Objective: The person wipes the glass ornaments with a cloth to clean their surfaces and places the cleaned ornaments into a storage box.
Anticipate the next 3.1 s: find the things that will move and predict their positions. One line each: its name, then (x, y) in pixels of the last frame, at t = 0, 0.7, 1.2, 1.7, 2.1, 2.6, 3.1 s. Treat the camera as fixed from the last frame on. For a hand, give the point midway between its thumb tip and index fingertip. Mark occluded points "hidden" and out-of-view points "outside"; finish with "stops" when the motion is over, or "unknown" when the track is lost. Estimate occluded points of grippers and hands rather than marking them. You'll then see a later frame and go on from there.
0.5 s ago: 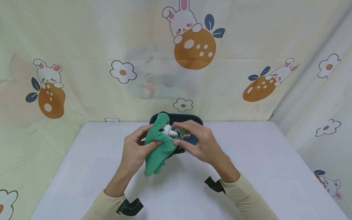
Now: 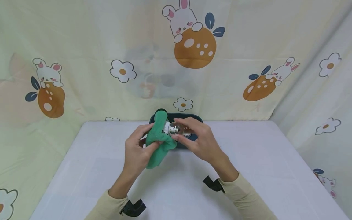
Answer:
green cleaning cloth: (159, 141) (160, 146) (159, 149) (149, 150) (140, 154) (129, 157) (117, 158)
left hand: (166, 131) (169, 131) (167, 134) (156, 137) (148, 140) (140, 144) (131, 145)
right hand: (180, 129) (182, 136) (180, 134) (180, 131) (179, 126) (174, 124) (172, 125)

